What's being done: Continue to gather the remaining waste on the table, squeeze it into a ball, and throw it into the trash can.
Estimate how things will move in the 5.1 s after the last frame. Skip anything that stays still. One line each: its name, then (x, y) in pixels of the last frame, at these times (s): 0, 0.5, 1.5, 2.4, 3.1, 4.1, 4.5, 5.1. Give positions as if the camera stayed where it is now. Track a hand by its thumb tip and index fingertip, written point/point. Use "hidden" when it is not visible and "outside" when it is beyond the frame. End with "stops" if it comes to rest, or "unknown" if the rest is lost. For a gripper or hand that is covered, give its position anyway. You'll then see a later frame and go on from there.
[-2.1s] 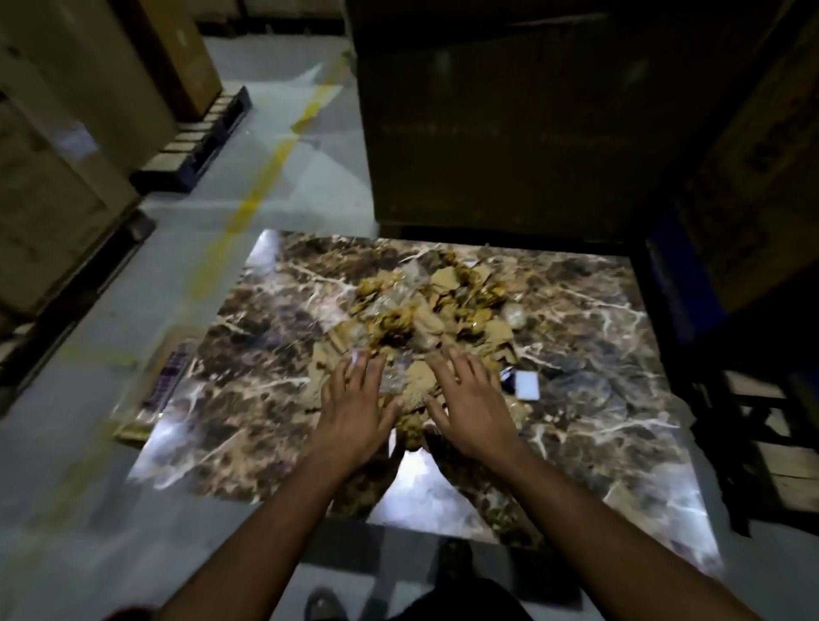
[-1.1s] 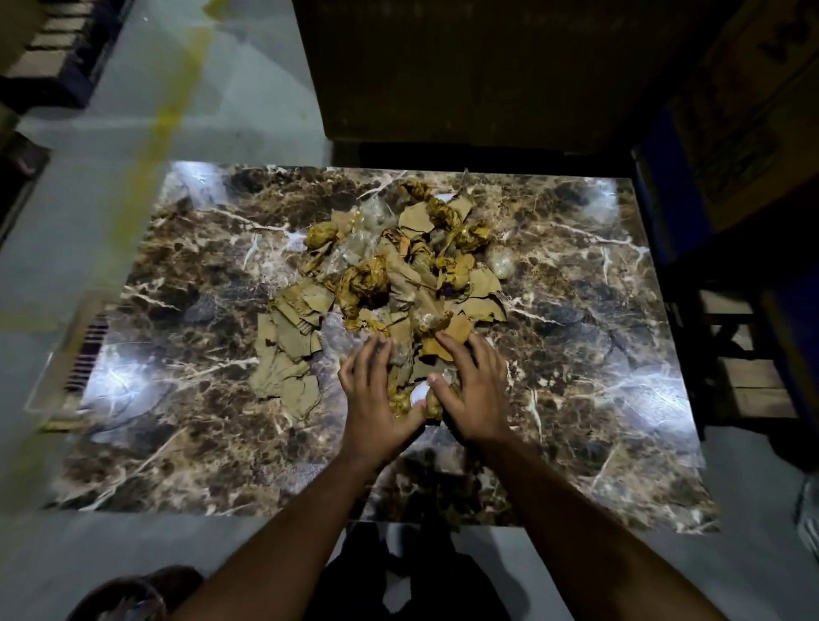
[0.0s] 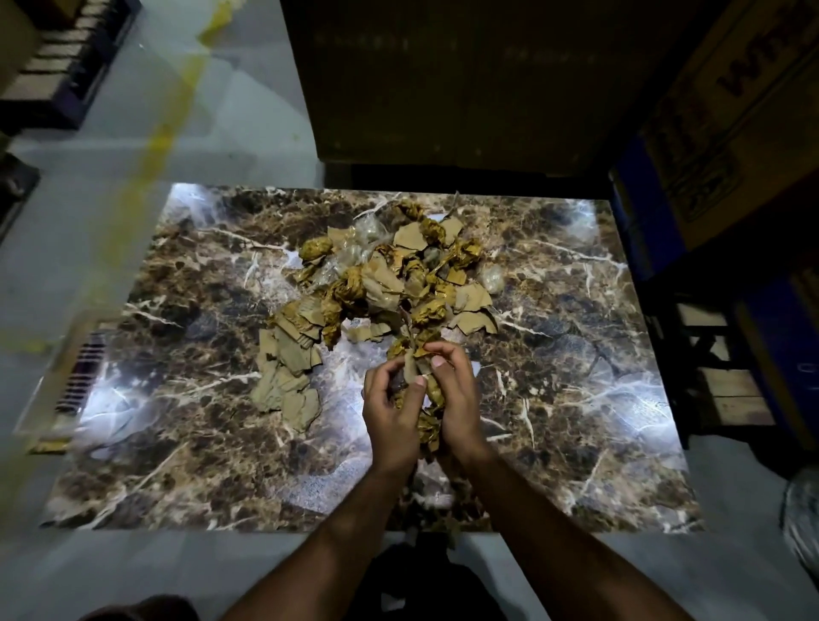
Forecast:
bunch of cardboard, tape and white paper scraps: (417, 382) (411, 362) (403, 363) (428, 360) (272, 472) outside outside outside
left hand: (418, 373)/(408, 355) (421, 364)/(398, 336) (408, 344)/(406, 321) (423, 340)/(419, 320) (238, 465)/(240, 432) outside outside outside
right hand: (430, 356)/(422, 346) (425, 343)/(411, 325) (409, 335)/(410, 334) (436, 326)/(421, 312) (244, 423)/(231, 412) outside outside outside

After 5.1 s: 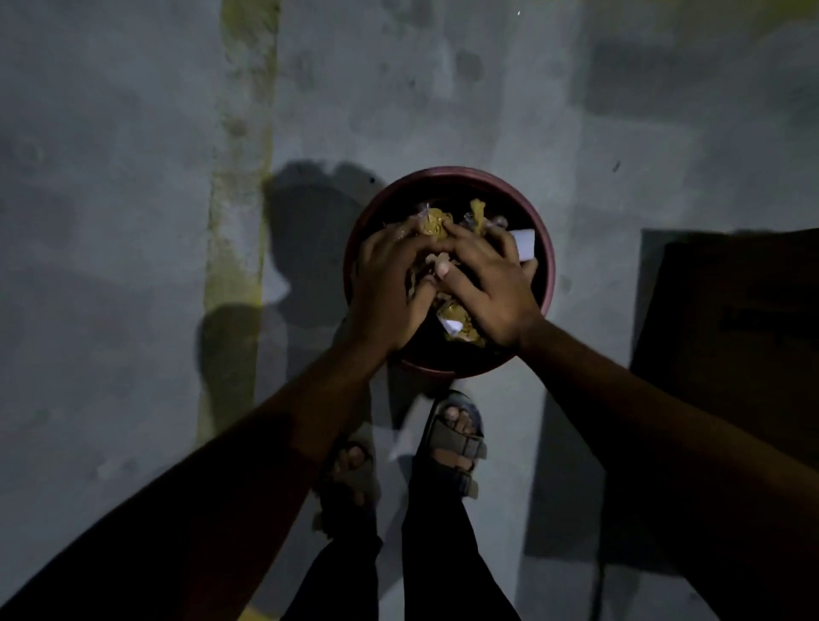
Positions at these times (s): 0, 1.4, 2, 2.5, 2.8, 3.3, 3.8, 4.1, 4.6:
bunch of cardboard, tape and white paper scraps: (448, 279) (439, 267) (507, 344) (507, 344) hidden hidden hidden hidden hidden
left hand: (428, 275)/(431, 240) (438, 285)/(426, 237) (645, 483)/(653, 179) unknown
right hand: (443, 260)/(433, 241) (450, 263)/(454, 223) (805, 496)/outside unknown

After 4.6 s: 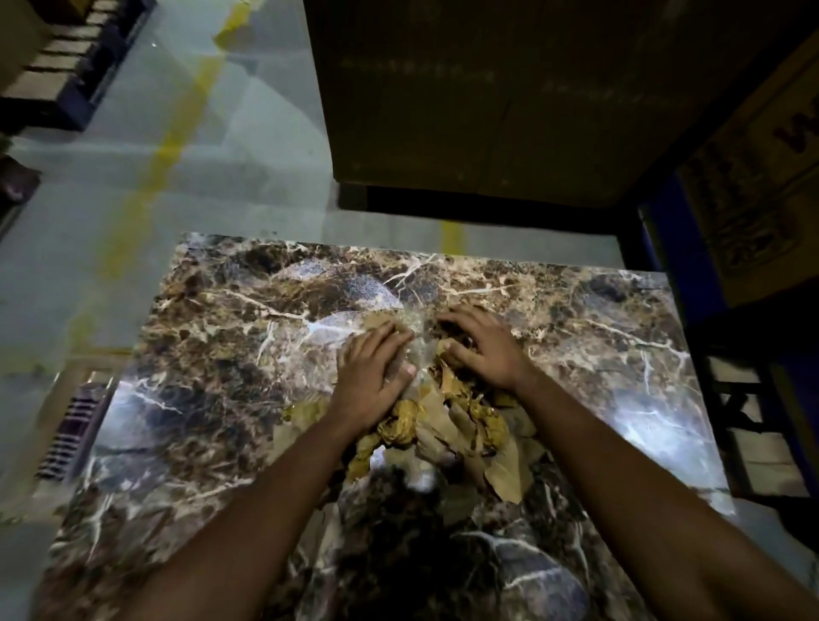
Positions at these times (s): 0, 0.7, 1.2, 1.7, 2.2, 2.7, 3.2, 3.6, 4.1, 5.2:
pile of cardboard scraps and crumpled tape: (416, 412) (427, 440) (427, 452) (424, 445) (425, 438) (425, 443) (392, 459) stops
bunch of crumpled yellow tape and clear plastic: hidden hidden hidden (422, 454) (427, 442) (437, 426) (456, 428) (469, 450) (478, 460) (499, 488)
left hand: (413, 365)/(411, 331) (309, 443)/(300, 408) (329, 456)/(312, 418) (369, 520)/(342, 476) (399, 437)/(395, 398) (419, 433)/(425, 406) (443, 426)/(444, 399) (457, 446)/(471, 463) (472, 451)/(485, 435) (459, 434)/(485, 411)
right hand: (447, 343)/(442, 315) (547, 424)/(553, 390) (549, 457)/(553, 416) (491, 514)/(511, 467) (450, 443)/(456, 404) (438, 440)/(437, 411) (462, 426)/(465, 417) (469, 425)/(443, 445) (478, 443)/(458, 451) (528, 436)/(489, 421)

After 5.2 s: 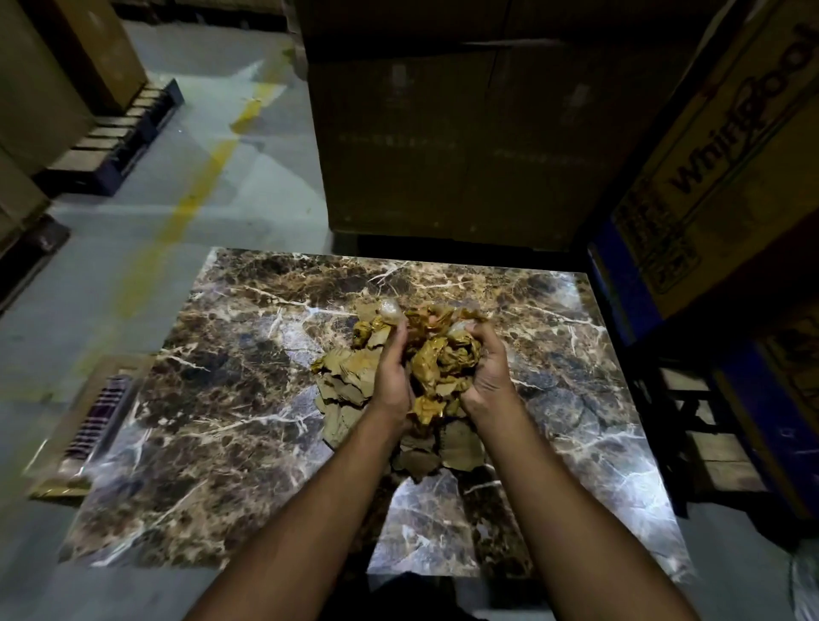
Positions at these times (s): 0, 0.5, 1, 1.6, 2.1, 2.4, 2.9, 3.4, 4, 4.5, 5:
bunch of crumpled yellow tape and clear plastic: (440, 365) (433, 355) (429, 349) (433, 356) (430, 368) (386, 399) outside outside outside outside outside
left hand: (410, 320)/(431, 323) (438, 331)/(428, 329) (422, 307)/(410, 318) (431, 348)/(416, 339) (404, 326)/(428, 337) (336, 374)/(380, 356) outside outside outside outside outside
right hand: (454, 323)/(432, 321) (441, 335)/(431, 336) (480, 345)/(479, 330) (505, 312)/(471, 300) (454, 340)/(438, 326) (409, 371)/(391, 370) outside outside outside outside outside

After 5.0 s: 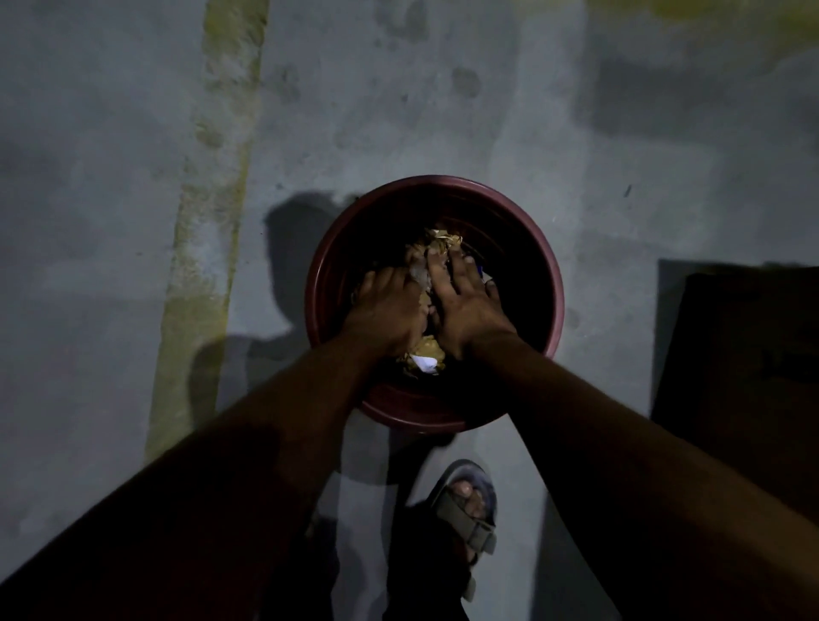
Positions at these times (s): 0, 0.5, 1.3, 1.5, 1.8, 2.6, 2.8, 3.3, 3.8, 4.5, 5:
bunch of crumpled yellow tape and clear plastic: (429, 292) (433, 288) (459, 285) stops
right hand: (427, 301)/(436, 249) (447, 319)/(460, 242) unknown

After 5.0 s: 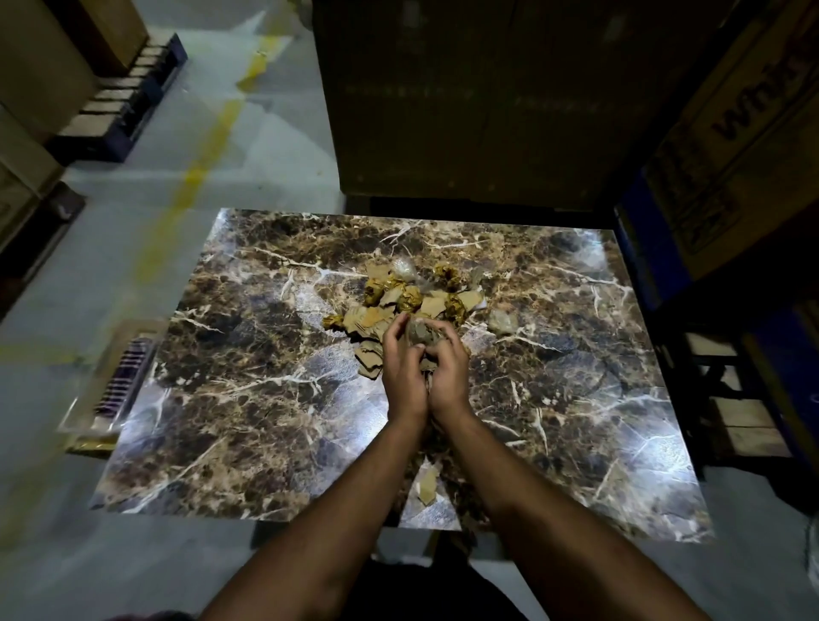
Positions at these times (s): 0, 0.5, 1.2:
bunch of cardboard pieces with plastic wad: (425, 346) (432, 342) (473, 354)
left hand: (416, 343)/(409, 317) (404, 323)/(418, 308) (382, 376)/(378, 358)
right hand: (428, 344)/(416, 327) (420, 326)/(426, 322) (478, 333)/(488, 325)

